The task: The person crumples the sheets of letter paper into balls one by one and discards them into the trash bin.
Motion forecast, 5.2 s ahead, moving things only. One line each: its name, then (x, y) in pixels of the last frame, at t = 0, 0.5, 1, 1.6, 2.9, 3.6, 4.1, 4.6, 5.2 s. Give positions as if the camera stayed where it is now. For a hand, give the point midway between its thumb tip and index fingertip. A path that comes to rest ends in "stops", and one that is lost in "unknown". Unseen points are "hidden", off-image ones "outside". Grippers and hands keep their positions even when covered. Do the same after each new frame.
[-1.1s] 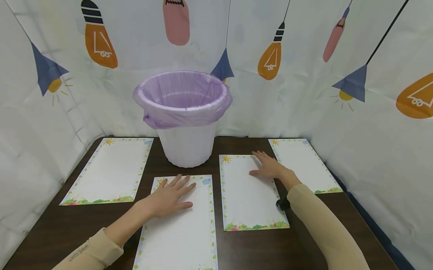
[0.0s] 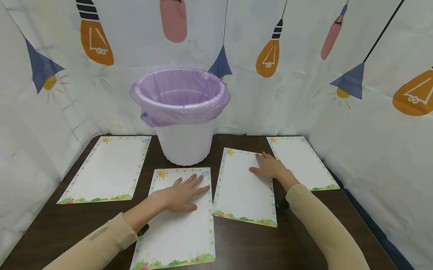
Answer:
letter paper with floral border: (246, 185) (244, 185) (244, 185) (244, 186) (247, 186) (251, 173) (246, 172) (235, 181) (236, 179)
left hand: (195, 199) (211, 207) (211, 203) (216, 199) (216, 199) (214, 181) (203, 175) (192, 173) (190, 170)
right hand: (248, 162) (250, 162) (255, 165) (256, 163) (263, 161) (273, 155) (272, 154) (263, 166) (254, 164)

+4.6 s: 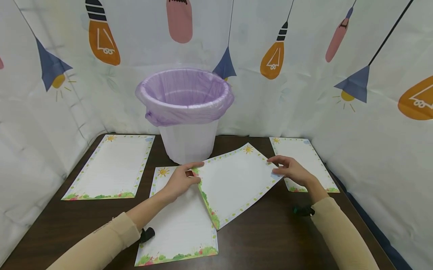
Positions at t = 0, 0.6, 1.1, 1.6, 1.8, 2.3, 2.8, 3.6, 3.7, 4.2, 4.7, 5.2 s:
letter paper with floral border: (237, 181) (238, 180) (235, 175) (229, 180) (227, 181) (223, 183) (225, 184) (229, 179) (231, 178) (226, 178) (220, 179) (217, 180)
left hand: (195, 173) (192, 170) (190, 171) (186, 173) (187, 174) (194, 174) (197, 170) (205, 174) (207, 175) (210, 175) (206, 172) (203, 172)
right hand: (266, 167) (256, 165) (258, 162) (257, 159) (251, 161) (234, 167) (229, 171) (226, 166) (224, 166) (220, 163) (221, 163) (217, 180)

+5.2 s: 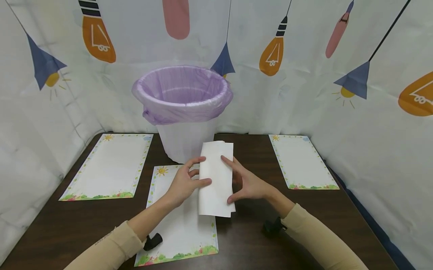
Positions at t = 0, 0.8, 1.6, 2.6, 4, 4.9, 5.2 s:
letter paper with floral border: (216, 179) (217, 179) (219, 168) (218, 163) (214, 163) (217, 166) (218, 161)
right hand: (217, 179) (214, 178) (218, 177) (218, 175) (215, 164) (217, 163) (219, 158)

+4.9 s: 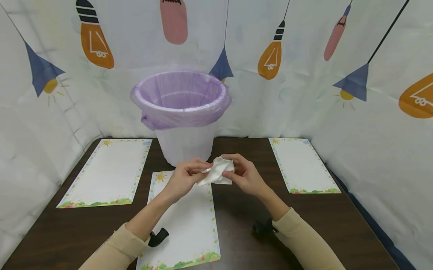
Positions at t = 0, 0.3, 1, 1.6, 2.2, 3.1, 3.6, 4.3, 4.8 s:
letter paper with floral border: (216, 171) (217, 166) (218, 166) (215, 167) (214, 163) (210, 159) (209, 163) stops
left hand: (204, 172) (206, 170) (204, 167) (200, 162) stops

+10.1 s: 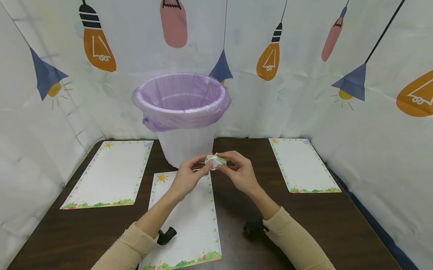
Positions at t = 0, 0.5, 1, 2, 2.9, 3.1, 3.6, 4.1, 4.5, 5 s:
letter paper with floral border: (215, 161) (226, 151) (233, 138) (228, 101) (201, 84) (194, 87) hidden hidden hidden hidden
left hand: (205, 161) (172, 145) (134, 112) (132, 95) (132, 95) (131, 95) (130, 95) (132, 113) (153, 146) (174, 177)
right hand: (211, 163) (223, 151) (231, 138) (226, 102) (195, 82) (190, 84) (191, 86) (208, 97) (216, 119) (205, 165)

